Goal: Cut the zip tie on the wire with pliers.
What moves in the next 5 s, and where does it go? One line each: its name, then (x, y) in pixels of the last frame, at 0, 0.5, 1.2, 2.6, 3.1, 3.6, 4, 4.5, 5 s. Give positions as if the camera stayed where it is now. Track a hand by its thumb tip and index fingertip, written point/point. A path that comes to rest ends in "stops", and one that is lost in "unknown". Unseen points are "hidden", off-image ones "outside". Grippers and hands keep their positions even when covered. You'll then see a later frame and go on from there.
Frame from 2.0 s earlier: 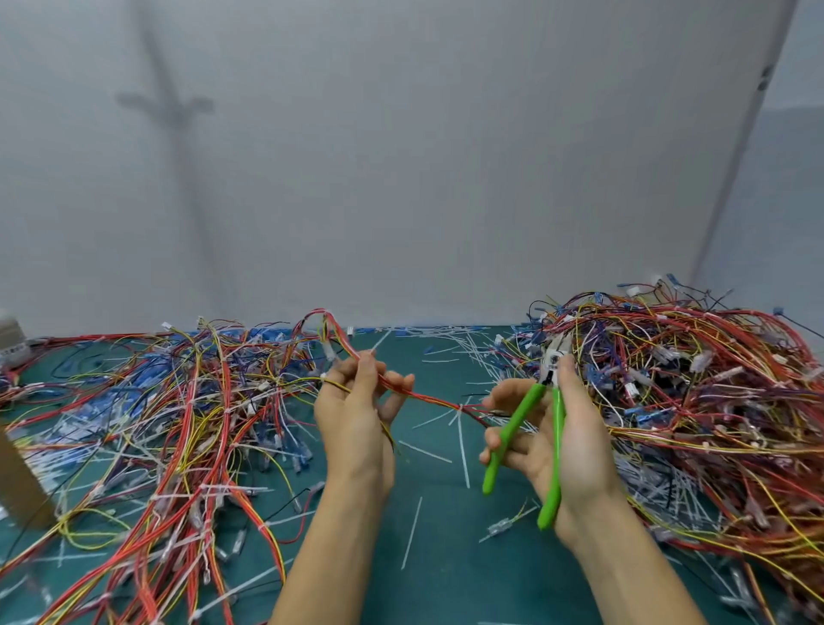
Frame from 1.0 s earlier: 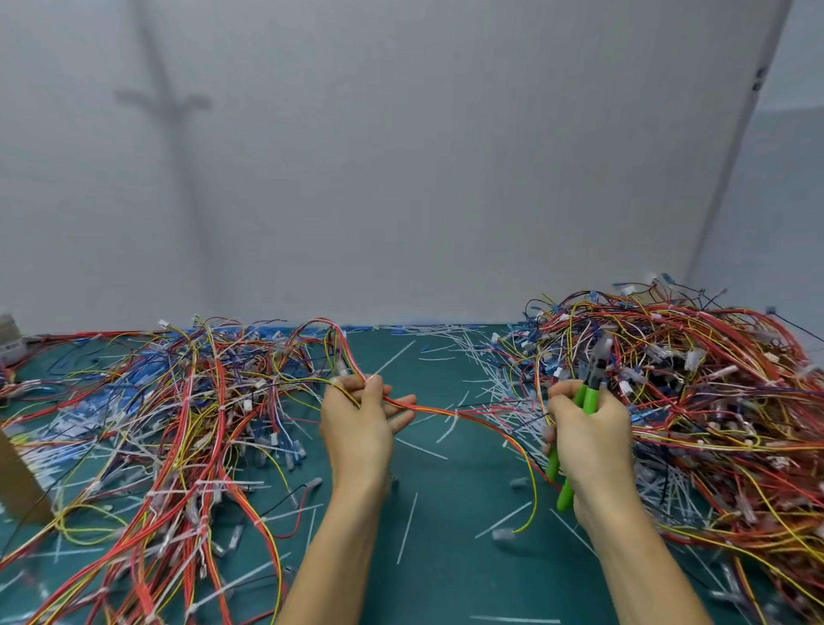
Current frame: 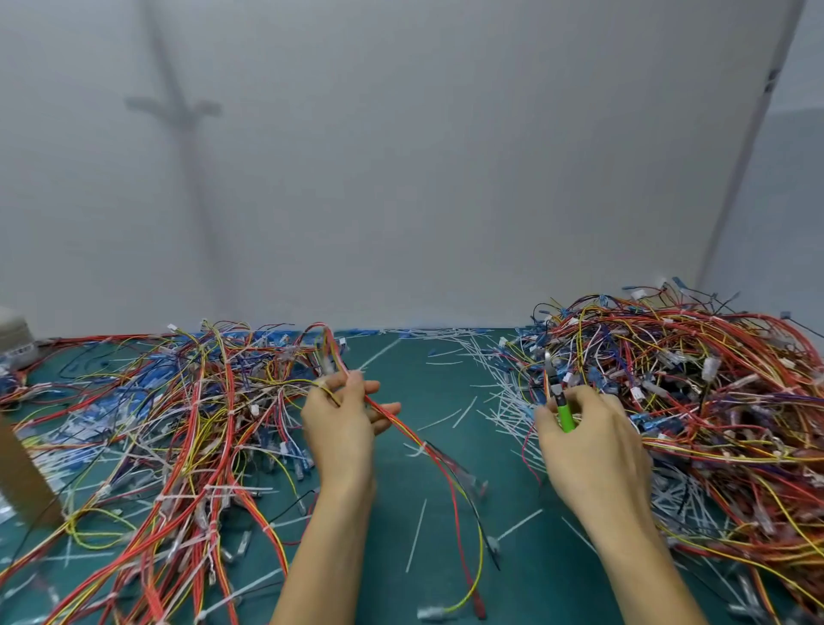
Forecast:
green-handled cutting pliers: (566, 423) (459, 406) (461, 406) (466, 398) (484, 382) (506, 432) (523, 423) (530, 423) (452, 402)
red, yellow and black wire bundle: (371, 402) (444, 398) (446, 399) (452, 392) (425, 392) (453, 411) (472, 409) (474, 405) (430, 385)
left hand: (353, 369)/(358, 374) (448, 394)/(452, 393) (448, 388)/(454, 380) (454, 392)/(465, 389) (372, 350)/(430, 360) (427, 401)/(449, 424) (452, 414)/(437, 397) (489, 414)/(491, 425) (441, 380)/(444, 387)
right hand: (542, 397)/(556, 394) (468, 413)/(501, 461) (466, 410)/(494, 475) (472, 400)/(475, 459) (488, 385)/(482, 444) (451, 424)/(454, 432) (477, 403)/(471, 420) (484, 393)/(480, 405) (465, 410)/(459, 462)

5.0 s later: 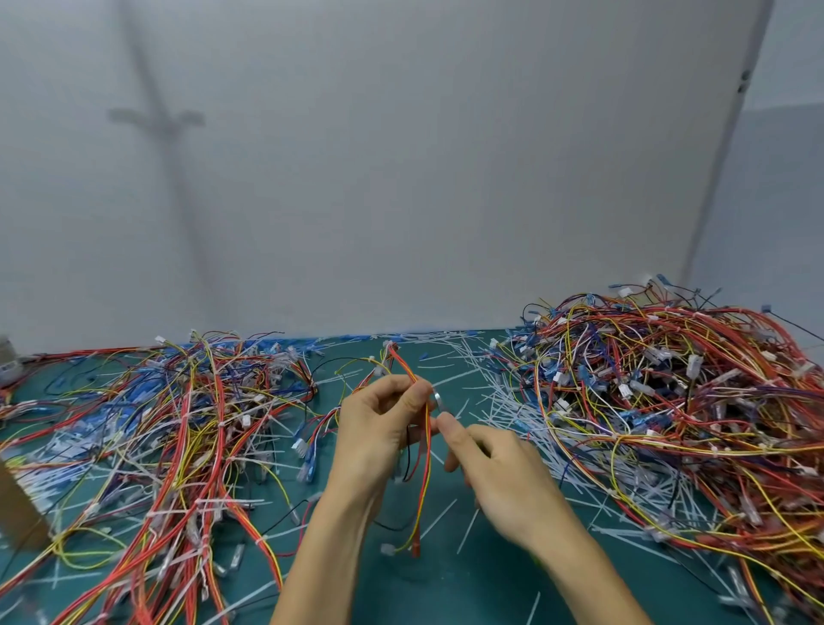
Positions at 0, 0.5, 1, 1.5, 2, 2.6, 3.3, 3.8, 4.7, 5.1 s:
green-handled cutting pliers: (440, 406) (444, 405) (475, 384) (469, 466) (488, 491) stops
red, yellow and black wire bundle: (420, 389) (424, 387) (404, 384) (370, 390) (507, 460) (432, 440) (459, 442) (480, 459) (457, 468) (479, 453)
left hand: (430, 384)/(434, 391) (440, 386)/(446, 388) (408, 368)/(416, 378) (370, 368)/(384, 351) (502, 492)/(508, 517) (386, 353)/(418, 363) (466, 447)/(472, 416) (453, 425)/(462, 412) (435, 386)/(435, 366) (435, 399)/(431, 403)
right hand: (454, 414)/(450, 465) (459, 409)/(453, 470) (481, 391)/(474, 456) (445, 456)/(478, 444) (488, 390)/(451, 405) (436, 466)/(413, 466) (466, 395)/(472, 353) (492, 397)/(487, 393) (451, 424)/(440, 416) (498, 390)/(494, 376)

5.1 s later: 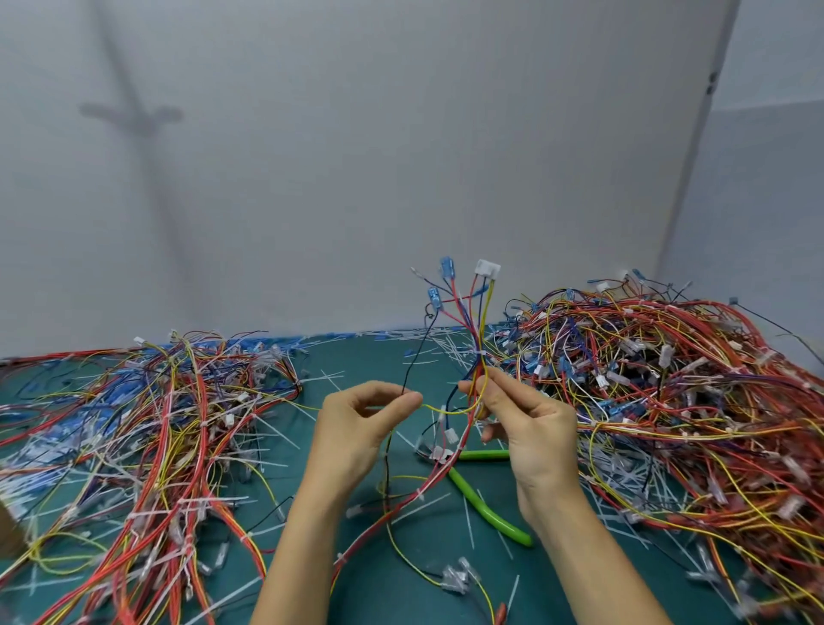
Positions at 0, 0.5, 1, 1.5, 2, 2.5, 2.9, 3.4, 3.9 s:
red, yellow and black wire bundle: (461, 445) (478, 441) (462, 433) (407, 425) (400, 424) (381, 426) (414, 428) (443, 424) (443, 402)
left hand: (418, 393)/(414, 397) (391, 379)/(397, 377) (478, 445)/(473, 438) (403, 378)/(419, 368) (394, 369)/(407, 362) (361, 355)/(374, 340) (406, 364)/(419, 362) (454, 444)/(435, 407) (404, 414)/(414, 375)
right hand: (479, 383)/(475, 370) (494, 375)/(490, 364) (466, 384)/(468, 359) (445, 390)/(426, 392) (456, 397)/(449, 384) (381, 485)/(394, 441) (401, 437)/(398, 424) (477, 385)/(468, 378) (479, 382)/(466, 369)

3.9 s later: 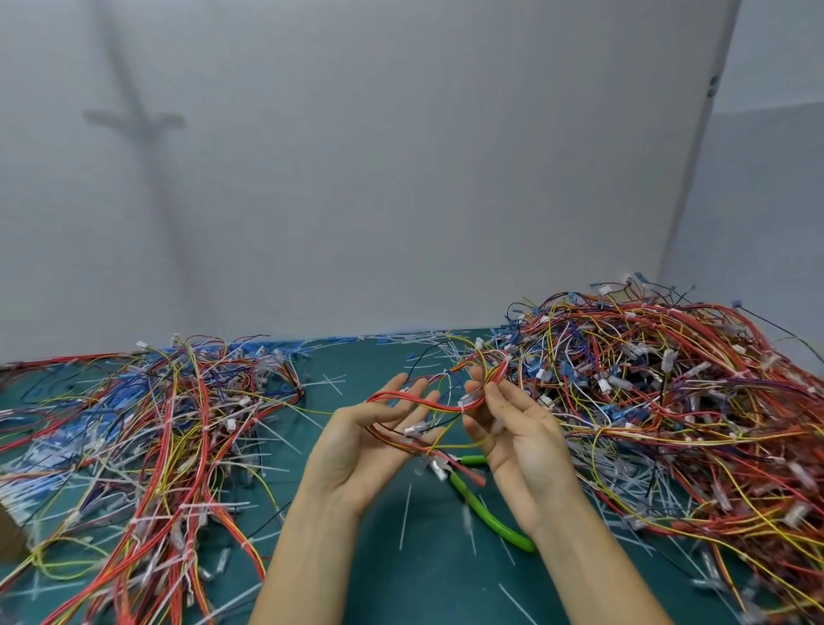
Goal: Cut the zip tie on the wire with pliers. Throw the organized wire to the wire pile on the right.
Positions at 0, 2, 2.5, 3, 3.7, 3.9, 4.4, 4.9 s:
red, yellow and black wire bundle: (444, 407) (419, 290) (713, 366) (674, 403) stops
left hand: (406, 419)/(415, 380) (404, 270)/(393, 252) (671, 277)/(633, 273) (491, 337)/(507, 336) (265, 404)/(255, 386) (236, 385)/(206, 361) (230, 402)/(165, 395) (261, 344)/(260, 353)
right hand: (481, 386)/(467, 374) (410, 474)/(404, 480) (327, 588)/(327, 595) (510, 384)/(503, 350) (453, 378)/(434, 372) (390, 422)/(376, 426) (404, 441)/(392, 447) (397, 444)/(386, 447)

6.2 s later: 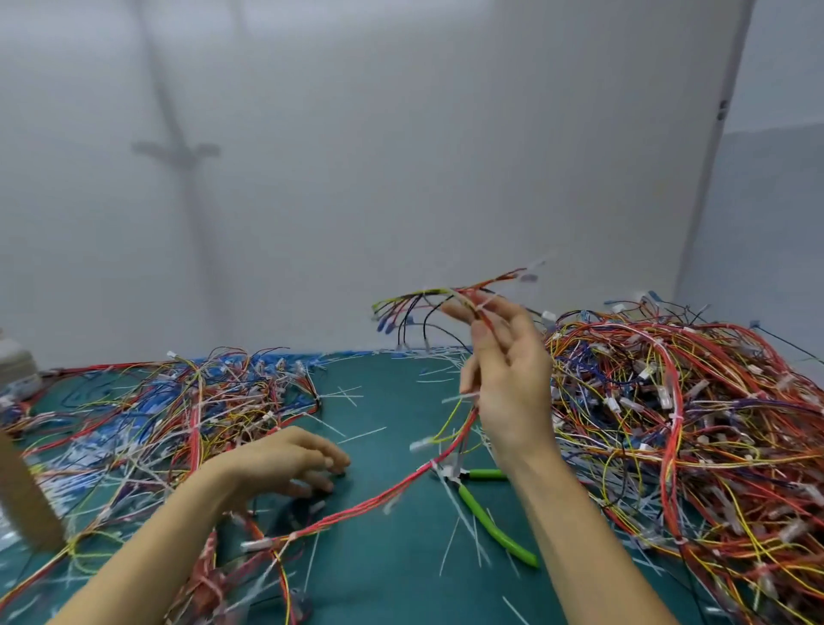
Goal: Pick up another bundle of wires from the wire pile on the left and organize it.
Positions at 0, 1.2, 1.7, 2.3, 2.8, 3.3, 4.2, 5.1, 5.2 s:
red, yellow and black wire bundle: (461, 438) (471, 437) (468, 443) (451, 438) (450, 442) (478, 438) (474, 438) (443, 446) (449, 442)
left hand: (324, 461)/(346, 467) (364, 309)/(396, 300) (441, 385)/(451, 379) (438, 378)/(444, 387) (427, 377)/(438, 386) (438, 420)/(448, 409) (446, 394)/(453, 402) (392, 369)/(395, 351) (396, 370)/(395, 356)
right hand: (477, 319)/(470, 300) (447, 359)/(428, 365) (460, 399)/(459, 443) (437, 404)/(456, 460) (443, 405)/(438, 438) (481, 390)/(467, 420) (473, 383)/(455, 391) (429, 437)/(416, 438) (436, 424)/(421, 424)

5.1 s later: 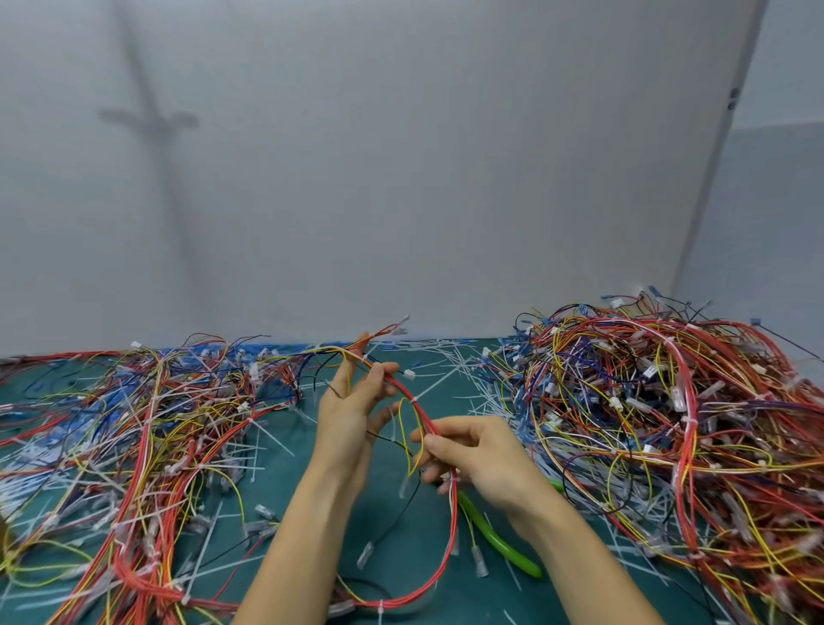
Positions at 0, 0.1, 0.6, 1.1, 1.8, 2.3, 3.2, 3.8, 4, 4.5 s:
red, yellow and black wire bundle: (440, 448) (447, 444) (472, 441) (420, 395) (487, 381) (487, 383) (393, 433) (456, 420) (447, 427) (420, 454)
left hand: (386, 364)/(390, 345) (390, 366)/(390, 350) (476, 451)/(469, 433) (420, 376)/(416, 364) (428, 395)/(437, 434) (362, 363)/(422, 385) (350, 358)/(346, 345) (438, 423)/(467, 414) (424, 443)/(456, 393) (401, 359)/(401, 393)
right hand: (425, 438)/(411, 439) (433, 424)/(417, 424) (458, 386)/(455, 370) (424, 414)/(435, 397) (485, 382)/(472, 378) (486, 386)/(475, 381) (424, 446)/(411, 439) (467, 378)/(445, 372) (462, 386)/(439, 380) (425, 430)/(404, 438)

